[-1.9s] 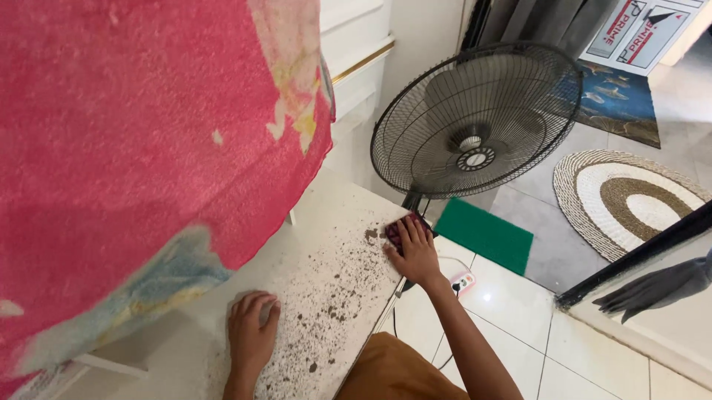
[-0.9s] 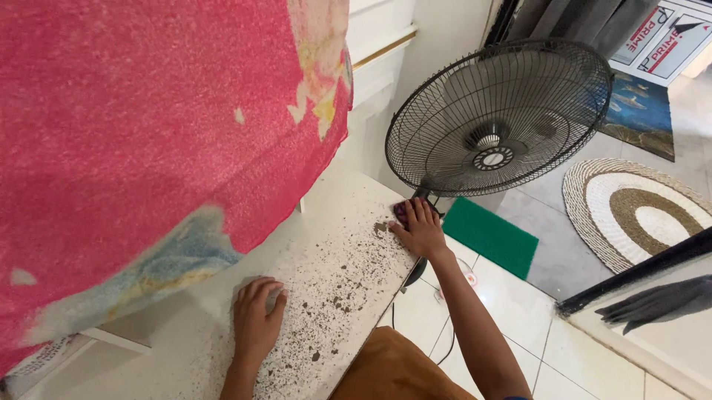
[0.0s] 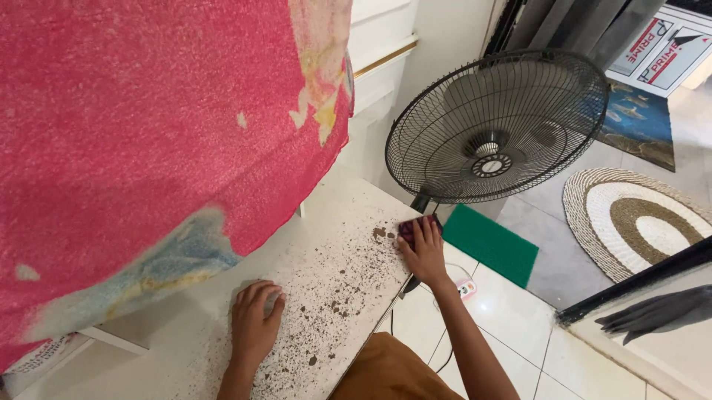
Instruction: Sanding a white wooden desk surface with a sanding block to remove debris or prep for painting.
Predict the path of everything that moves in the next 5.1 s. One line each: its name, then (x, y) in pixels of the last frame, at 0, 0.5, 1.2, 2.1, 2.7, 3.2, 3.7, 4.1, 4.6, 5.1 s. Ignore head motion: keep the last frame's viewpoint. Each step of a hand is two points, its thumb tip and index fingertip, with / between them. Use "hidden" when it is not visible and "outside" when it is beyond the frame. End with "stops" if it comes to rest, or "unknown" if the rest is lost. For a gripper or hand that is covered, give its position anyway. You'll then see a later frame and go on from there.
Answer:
maroon patterned sanding pad: (418, 230) (392, 263) (394, 279) (410, 244) (413, 247) (410, 252) (374, 303) (421, 237) (414, 223) (344, 288)
right hand: (400, 242)/(415, 221) (372, 274)/(390, 251) (394, 289)/(400, 270) (410, 253)/(417, 237) (405, 252)/(429, 246) (402, 257)/(426, 249) (369, 310)/(392, 293) (416, 241)/(435, 234) (413, 230)/(425, 215) (351, 314)/(340, 279)

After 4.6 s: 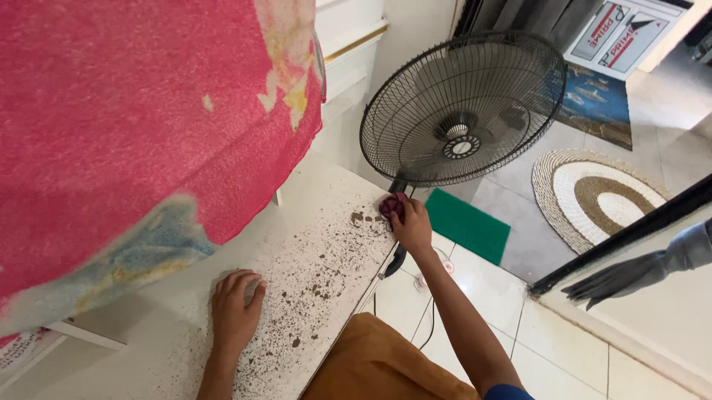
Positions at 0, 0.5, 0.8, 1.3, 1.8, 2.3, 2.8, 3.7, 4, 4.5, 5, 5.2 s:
maroon patterned sanding pad: (393, 207) (326, 274) (338, 261) (377, 225) (366, 234) (372, 240) (381, 209) (370, 215) (363, 204) (361, 230) (358, 221) (358, 244)
right hand: (393, 213)/(403, 198) (335, 299)/(322, 266) (338, 286)/(337, 251) (361, 244)/(378, 216) (356, 258)/(368, 225) (360, 263)/(375, 232) (370, 225)/(384, 198) (356, 236)/(370, 207) (347, 221)/(364, 194) (349, 248)/(363, 220) (344, 238)/(359, 211) (345, 263)/(363, 232)

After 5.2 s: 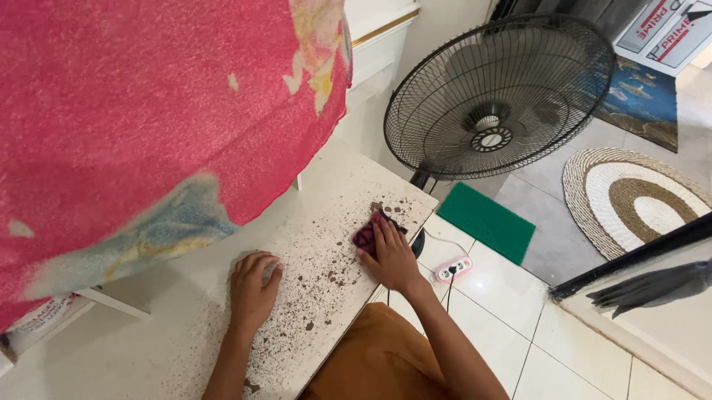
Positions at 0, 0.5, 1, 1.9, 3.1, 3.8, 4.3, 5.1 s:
maroon patterned sanding pad: (374, 233) (372, 204) (369, 227) (370, 218) (366, 210) stops
right hand: (360, 251)/(379, 221) (359, 219)/(373, 194) (355, 241)/(371, 215) (355, 230)/(371, 208) (350, 223)/(367, 202) (349, 222)/(367, 205) (350, 218)/(368, 202) (348, 216)/(365, 198)

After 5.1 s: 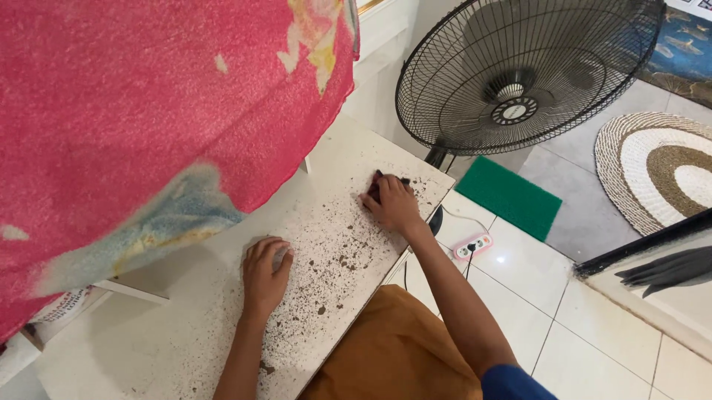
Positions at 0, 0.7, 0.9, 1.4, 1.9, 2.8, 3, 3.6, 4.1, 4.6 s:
maroon patterned sanding pad: (380, 187) (385, 198) (381, 192) (384, 202) (384, 214) (401, 208) (403, 182) (396, 215) (397, 205) (398, 184)
right hand: (362, 198)/(379, 179) (368, 211)/(384, 191) (364, 207)/(383, 186) (367, 227)/(383, 195) (365, 236)/(385, 203) (382, 230)/(404, 199) (381, 199)/(404, 173) (379, 236)/(400, 205) (375, 225)/(401, 197) (376, 202)/(400, 176)

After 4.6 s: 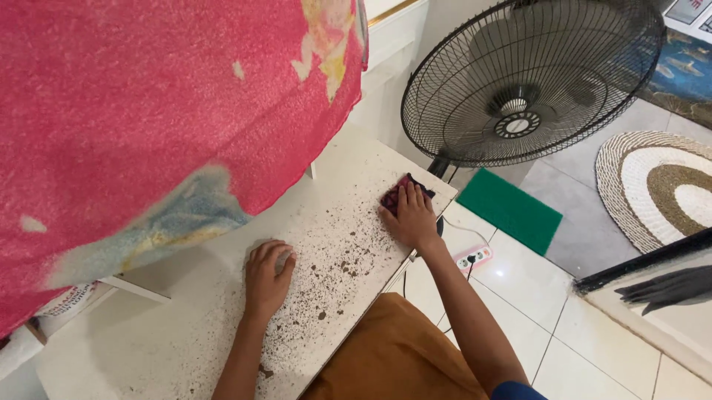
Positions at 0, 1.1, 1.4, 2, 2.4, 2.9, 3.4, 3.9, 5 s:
maroon patterned sanding pad: (403, 194) (390, 216) (392, 200) (392, 222) (382, 196) (342, 235) (317, 196) (323, 191) (329, 174)
right hand: (381, 211)/(405, 186) (371, 235)/(391, 207) (373, 216)/(390, 191) (373, 239)/(392, 210) (364, 215)/(382, 187) (327, 264)/(340, 224) (302, 215)/(314, 184) (301, 213)/(319, 181) (300, 194)/(320, 163)

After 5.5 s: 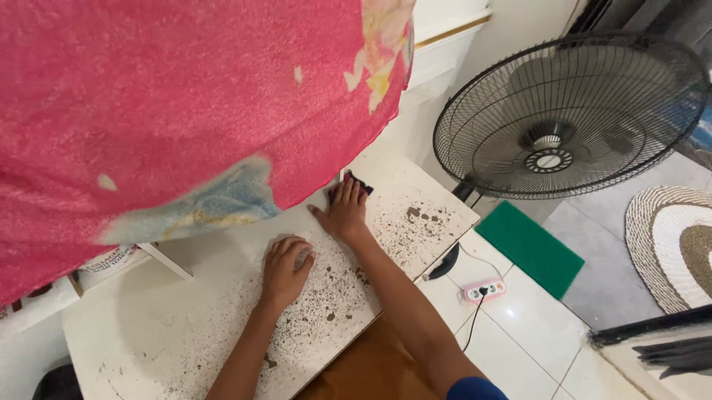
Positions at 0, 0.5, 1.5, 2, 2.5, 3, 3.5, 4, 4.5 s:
maroon patterned sanding pad: (349, 188) (340, 198) (299, 214) (278, 222) (198, 259) (272, 224) (344, 265) (332, 227) (309, 277)
right hand: (309, 206)/(341, 180) (307, 215)/(333, 187) (290, 201)/(300, 178) (269, 217)/(269, 194) (190, 248)/(179, 231) (268, 214)/(259, 203) (343, 275)/(331, 260) (327, 241)/(321, 223) (303, 273)/(293, 258)

